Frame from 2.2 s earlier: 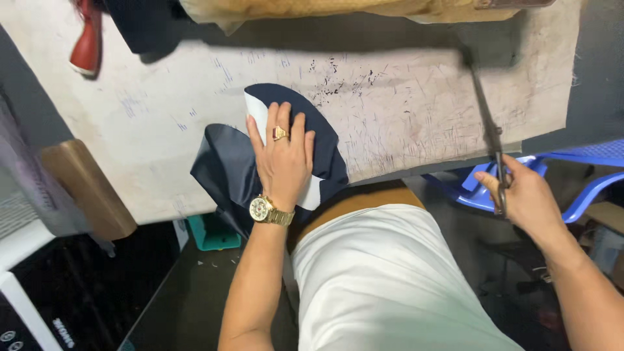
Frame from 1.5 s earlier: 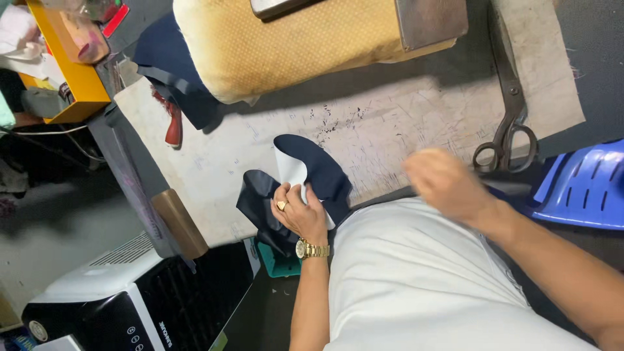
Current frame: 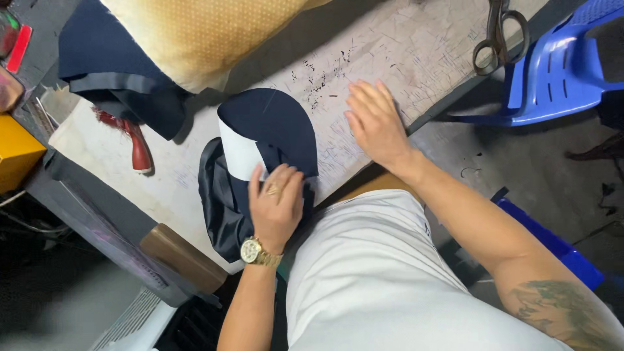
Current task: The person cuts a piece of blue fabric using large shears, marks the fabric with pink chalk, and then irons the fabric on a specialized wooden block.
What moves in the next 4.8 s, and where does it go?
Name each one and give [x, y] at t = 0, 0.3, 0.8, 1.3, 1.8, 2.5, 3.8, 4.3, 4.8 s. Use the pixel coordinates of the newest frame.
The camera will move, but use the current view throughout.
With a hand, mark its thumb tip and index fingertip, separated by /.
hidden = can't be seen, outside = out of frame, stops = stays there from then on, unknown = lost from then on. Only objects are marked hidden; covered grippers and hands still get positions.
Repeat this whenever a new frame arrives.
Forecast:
navy sleeve with white interfacing and lining: [255, 171] [260, 172] [257, 169] [257, 169] [251, 175] [240, 196] [240, 196] [238, 193] [273, 172]
red hand brush: [132, 135] [132, 135] [132, 135] [132, 135] [132, 135] [85, 153] [116, 135] [151, 138] [151, 138]
left hand: [303, 182]/[304, 174] [225, 210]/[222, 206] [308, 187]/[307, 173] [309, 190]/[310, 180] [292, 180]/[283, 177] [137, 199]/[139, 195] [152, 198]/[124, 193] [112, 202]/[101, 196] outside
right hand: [345, 117]/[343, 104] [363, 140]/[361, 136] [320, 200]/[316, 192] [363, 187]/[360, 182] [382, 169]/[378, 165] [472, 43]/[474, 41] [268, 123]/[266, 115] [272, 167]/[268, 162] [327, 150]/[333, 153]

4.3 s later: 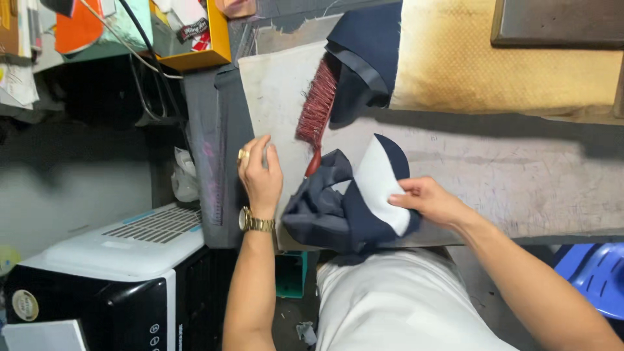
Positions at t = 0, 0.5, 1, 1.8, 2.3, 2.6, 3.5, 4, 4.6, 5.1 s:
navy sleeve with white interfacing and lining: [353, 200] [392, 205] [407, 198] [417, 192] [414, 193] [412, 197] [393, 185] [388, 174] [424, 206] [430, 178]
pink tailor's chalk: hidden hidden hidden [467, 201] [478, 205] [434, 204] [324, 97] [361, 203] [354, 206] [363, 148]
left hand: [268, 142]/[267, 134] outside unknown
right hand: [389, 198]/[384, 191] [443, 216]/[445, 221] [474, 209]/[460, 197] [461, 209]/[449, 184] [456, 214]/[450, 180] [456, 209]/[449, 181] [530, 189]/[521, 171] [446, 173]/[441, 173] [515, 219]/[508, 207] [498, 174]/[501, 164]

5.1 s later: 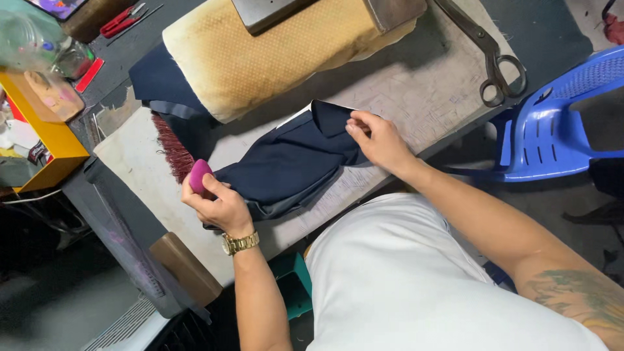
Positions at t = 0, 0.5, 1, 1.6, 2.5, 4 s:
navy sleeve with white interfacing and lining: [288, 164] [291, 158] [316, 173] [308, 175] stops
pink tailor's chalk: [200, 176] [207, 166] [202, 191] [337, 178] [354, 175] [72, 91]
left hand: [202, 172]/[190, 173] [210, 168]/[197, 165] [210, 189]/[195, 190] [340, 180]/[329, 174] [355, 179]/[347, 172] [80, 105]/[74, 94]
right hand: [346, 127]/[349, 116] [346, 122]/[339, 116] [369, 163]/[359, 158] [364, 154]/[357, 155] [364, 169]/[347, 161] [375, 193]/[374, 170]

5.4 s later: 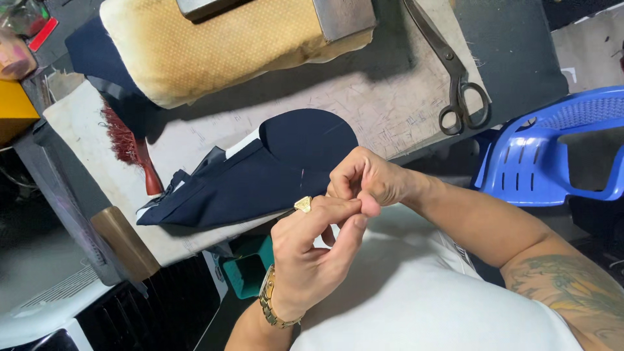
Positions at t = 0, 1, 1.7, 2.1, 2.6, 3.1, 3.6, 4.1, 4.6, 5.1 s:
left hand: [361, 214]/[360, 207] [377, 215]/[374, 210] [368, 213]/[365, 209] [366, 211]/[355, 202] [354, 229]/[361, 227] [358, 235]/[364, 232] [353, 226]/[350, 215] [358, 220]/[357, 213] [355, 219]/[357, 213] [340, 211]/[342, 208]
right hand: [372, 204]/[360, 197] [387, 203]/[363, 209] [374, 202]/[357, 207] [364, 194]/[350, 203] [368, 217]/[346, 214] [368, 223]/[346, 217] [375, 210]/[360, 210] [362, 212]/[366, 228] [359, 211]/[366, 228] [359, 204]/[367, 223]

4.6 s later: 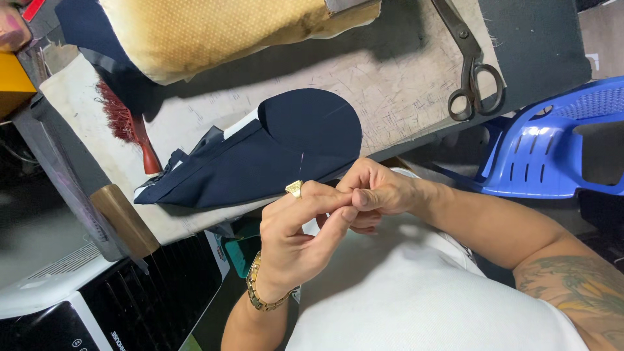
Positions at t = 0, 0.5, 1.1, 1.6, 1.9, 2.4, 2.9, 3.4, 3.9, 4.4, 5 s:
navy sleeve with white interfacing and lining: [255, 156] [255, 156] [255, 156] [254, 156] [234, 136] [247, 194] [216, 173] [178, 175] stops
long dark wooden block: outside outside outside outside outside outside outside outside outside [319, 115] [319, 115]
flat dark wooden block: [349, 5] [349, 5] [349, 5] [349, 5] [349, 5] [349, 5] [349, 5] outside [381, 76] [387, 82] [394, 89]
scorched yellow press cloth: [234, 31] [234, 31] [234, 31] [234, 31] [234, 31] [234, 31] [234, 31] [234, 31] [234, 31] outside [330, 150]
left hand: [352, 205]/[355, 200] [337, 197]/[339, 194] [206, 180]/[206, 173] [163, 193]/[155, 190] [115, 194]/[112, 202] [186, 175]/[180, 182] [114, 232]/[110, 207] outside outside [266, 115]/[251, 98] [190, 103]/[198, 99]
right hand: [357, 197]/[364, 215] [357, 191]/[366, 210] [358, 112]/[358, 95] [331, 112]/[338, 112] [339, 69]/[347, 85] [164, 236]/[154, 208] [403, 170]/[407, 159] outside [389, 108]/[387, 82] [355, 63]/[362, 55] [411, 65]/[422, 54]

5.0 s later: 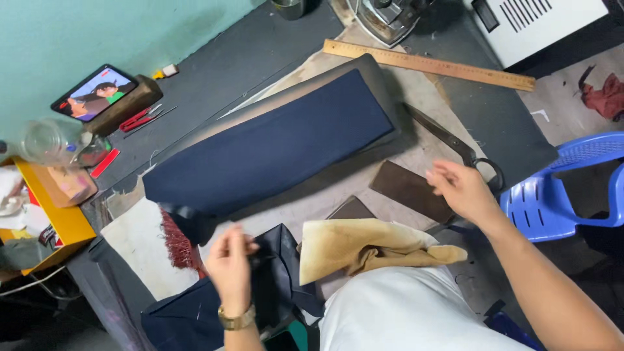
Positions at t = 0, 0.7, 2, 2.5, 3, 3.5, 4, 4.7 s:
long plain navy sleeve: [268, 146] [290, 168] [287, 187] [279, 166] [287, 156] [274, 160] [269, 192] [289, 152]
wooden sleeve pressing board: [288, 132] [303, 149] stops
left hand: [251, 234]/[255, 228] [168, 184]/[161, 177] [137, 227]/[137, 225] [147, 177]/[147, 169] [210, 187]/[206, 175] [272, 206]/[253, 193] [98, 213]/[97, 192] [162, 239]/[160, 234]
right hand: [426, 179]/[429, 166] [410, 123]/[402, 126] [403, 134]/[401, 127] [368, 100]/[370, 92] [369, 126]/[373, 112] [388, 144]/[386, 141] [393, 115]/[391, 103] [366, 139]/[368, 119]

